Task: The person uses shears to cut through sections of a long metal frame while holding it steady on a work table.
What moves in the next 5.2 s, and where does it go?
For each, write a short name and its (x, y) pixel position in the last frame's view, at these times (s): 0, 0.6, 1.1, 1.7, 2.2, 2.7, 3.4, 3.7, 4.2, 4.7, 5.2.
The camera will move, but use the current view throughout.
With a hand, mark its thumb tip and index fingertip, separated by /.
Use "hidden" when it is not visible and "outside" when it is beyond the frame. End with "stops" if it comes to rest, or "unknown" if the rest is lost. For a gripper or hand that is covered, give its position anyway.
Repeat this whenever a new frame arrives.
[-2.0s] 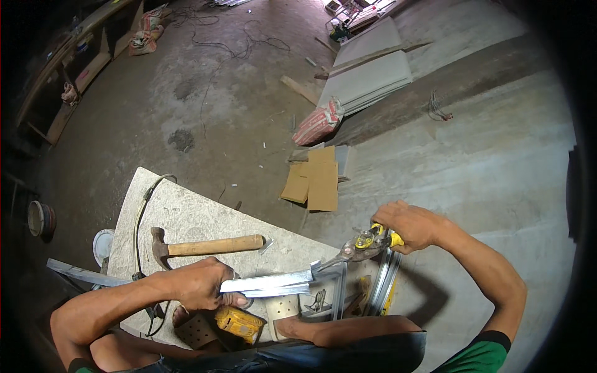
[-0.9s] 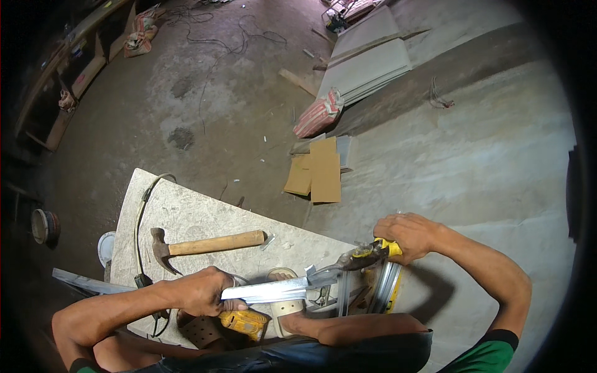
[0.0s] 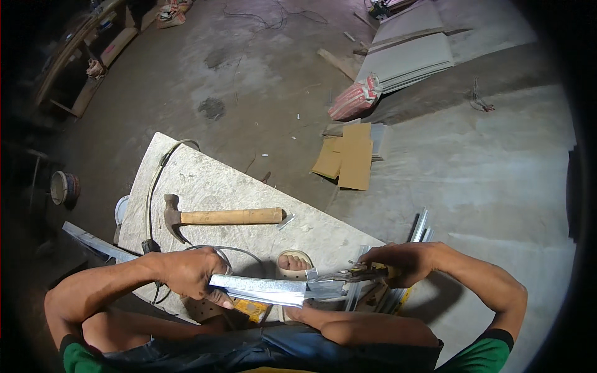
long silver metal frame: (229, 284) (230, 289) (230, 280) (227, 277) (227, 277) (228, 280) (228, 292) (227, 291) (226, 283) (220, 286) (218, 256)
yellow-handled metal shears: (359, 273) (357, 269) (355, 253) (356, 262) (356, 265) (355, 263) (352, 268) (353, 265) (352, 263) (346, 265) (342, 272)
left hand: (229, 305)/(221, 292) (232, 309)/(227, 296) (228, 298)/(224, 288) (226, 292)/(214, 280) (225, 289)/(218, 281) (220, 289)/(224, 280) (212, 295)/(230, 287) (226, 301)/(237, 286) (208, 283)/(223, 276) (204, 283)/(218, 275) (203, 254)/(202, 246)
right hand: (389, 285)/(360, 260) (388, 273)/(369, 253) (384, 248)/(380, 232) (391, 270)/(365, 250) (388, 271)/(364, 257) (391, 265)/(372, 250) (387, 264)/(368, 248) (385, 259)/(369, 241) (385, 261)/(371, 247) (379, 266)/(354, 251) (368, 285)/(343, 258)

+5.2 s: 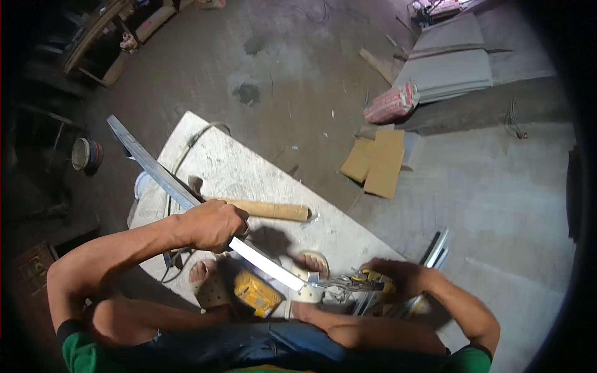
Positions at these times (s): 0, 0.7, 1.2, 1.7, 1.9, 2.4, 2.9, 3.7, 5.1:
long silver metal frame: (239, 246) (231, 182) (226, 191) (231, 175) (232, 170) (276, 155) (272, 156) (249, 152) (256, 157)
yellow-handled metal shears: (359, 282) (309, 151) (269, 163) (291, 186) (300, 188) (358, 204) (358, 269) (364, 262) (358, 267)
left hand: (224, 242)/(225, 234) (230, 181)/(234, 166) (239, 193)/(242, 180) (235, 185)/(213, 167) (217, 175)/(250, 159) (264, 132)/(281, 146) (274, 129)/(274, 137) (260, 140)/(263, 149) (271, 149)/(273, 157)
right hand: (382, 299)/(363, 268) (337, 174)/(296, 187) (270, 224)/(268, 214) (279, 235)/(272, 230) (289, 240)/(275, 238) (352, 249)/(341, 237) (354, 293)/(359, 267) (377, 294)/(364, 264) (371, 302)/(370, 280)

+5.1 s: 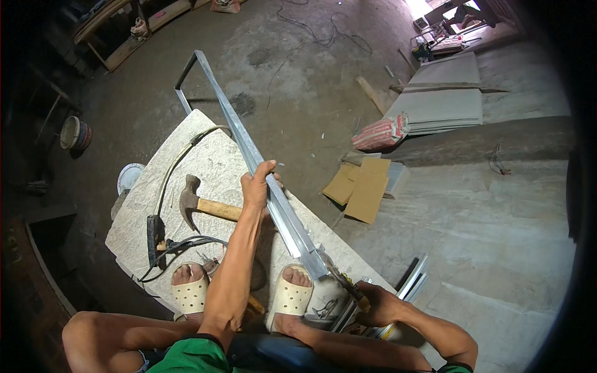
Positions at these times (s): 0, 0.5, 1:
yellow-handled metal shears: (345, 282) (339, 286) (338, 292)
right hand: (357, 315)/(356, 295) (350, 316)/(347, 292) (346, 323)/(342, 296)

